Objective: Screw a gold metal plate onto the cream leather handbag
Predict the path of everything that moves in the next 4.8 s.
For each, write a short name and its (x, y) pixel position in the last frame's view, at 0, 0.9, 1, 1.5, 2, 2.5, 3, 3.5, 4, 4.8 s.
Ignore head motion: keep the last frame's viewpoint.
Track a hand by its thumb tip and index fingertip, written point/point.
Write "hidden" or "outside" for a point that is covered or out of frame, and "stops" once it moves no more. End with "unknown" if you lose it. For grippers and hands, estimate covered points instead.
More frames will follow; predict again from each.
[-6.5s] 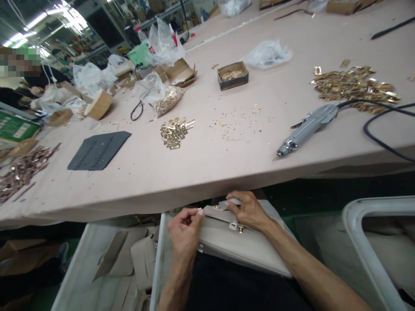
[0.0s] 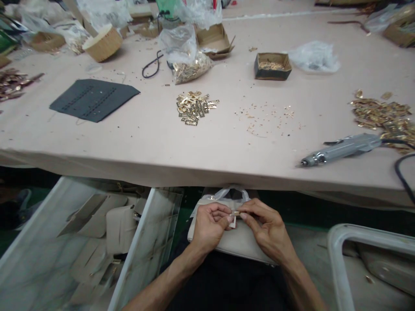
cream leather handbag: (233, 233) (229, 227) (228, 227) (226, 226) (225, 227) (232, 231) (235, 232) (234, 234) (233, 236) (234, 232)
gold metal plate: (236, 213) (229, 212) (228, 211) (227, 210) (225, 206) (232, 201) (235, 202) stops
left hand: (236, 218)/(231, 214) (230, 215)/(230, 211) (229, 215)/(230, 210) (232, 211)/(227, 208) (228, 208)/(226, 202) (237, 203)/(237, 197) (240, 203)/(244, 205) (241, 203)/(245, 207) (241, 204)/(243, 215) (239, 209)/(243, 204)
right hand: (243, 215)/(238, 213) (232, 209)/(227, 209) (232, 208)/(226, 209) (229, 208)/(227, 207) (233, 216)/(223, 208) (234, 200)/(232, 208) (237, 203)/(231, 203) (237, 203)/(233, 206) (236, 201)/(235, 209) (240, 200)/(236, 199)

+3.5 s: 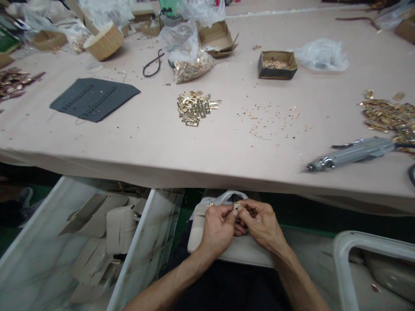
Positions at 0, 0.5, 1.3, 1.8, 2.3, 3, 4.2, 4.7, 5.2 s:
cream leather handbag: (235, 241) (234, 243) (235, 239) (238, 239) (238, 240) (227, 227) hidden hidden (205, 217)
gold metal plate: (236, 208) (236, 210) (239, 209) (242, 206) (238, 208) (236, 212) hidden hidden (228, 202)
gold slotted backing plate: hidden hidden hidden hidden hidden hidden hidden (186, 135) (208, 165)
left hand: (243, 208)/(247, 212) (243, 210)/(245, 221) (240, 214)/(245, 209) (246, 211)/(240, 211) (243, 209)/(245, 214) (243, 210)/(238, 212) unknown
right hand: (239, 208)/(234, 210) (238, 206)/(237, 214) (242, 205)/(238, 204) (241, 204)/(239, 206) (237, 198)/(236, 204) (234, 202)/(237, 208) (192, 125)/(191, 125) (188, 135)/(186, 133) (188, 136)/(187, 134)

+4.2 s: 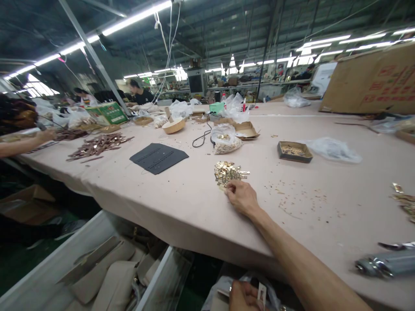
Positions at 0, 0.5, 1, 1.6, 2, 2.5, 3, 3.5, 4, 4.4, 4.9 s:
cream leather handbag: hidden hidden (234, 309) outside outside outside outside outside outside outside outside
gold slotted backing plate: hidden (223, 198) (242, 234) (279, 304) (268, 297) (266, 296) (268, 297) (268, 298) (267, 301) (267, 302) (268, 292)
right hand: (229, 191)/(228, 190) (225, 199)/(224, 197) (225, 200)/(224, 198) (282, 299)/(280, 295) (269, 288)/(268, 286) (267, 286)/(268, 289) (271, 288)/(270, 291) (277, 297)/(268, 291) (277, 303)/(266, 293) (275, 298)/(266, 289) (319, 294)/(314, 284)

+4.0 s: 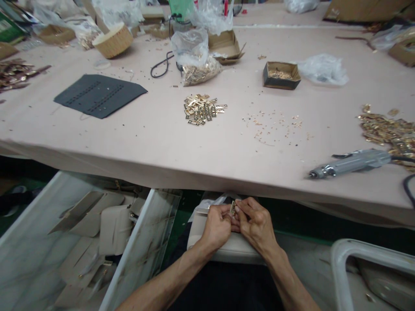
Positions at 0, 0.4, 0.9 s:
cream leather handbag: (231, 240) (230, 242) (238, 219)
left hand: (238, 214)/(244, 210) (240, 212)/(242, 213) (239, 205)/(238, 215)
right hand: (240, 209)/(232, 205) (239, 207)/(233, 202) (274, 199)/(271, 193)

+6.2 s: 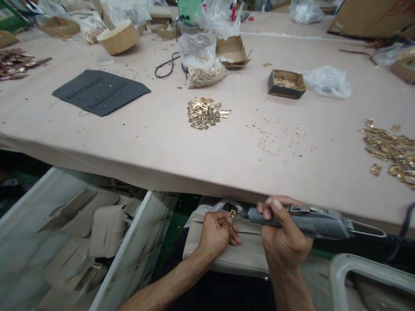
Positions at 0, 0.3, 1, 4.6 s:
grey electric screwdriver: (300, 221) (293, 222) (270, 212) (384, 170)
right hand: (277, 203)/(278, 205) (269, 203)/(272, 206) (238, 209)/(243, 212) (393, 151)/(404, 160)

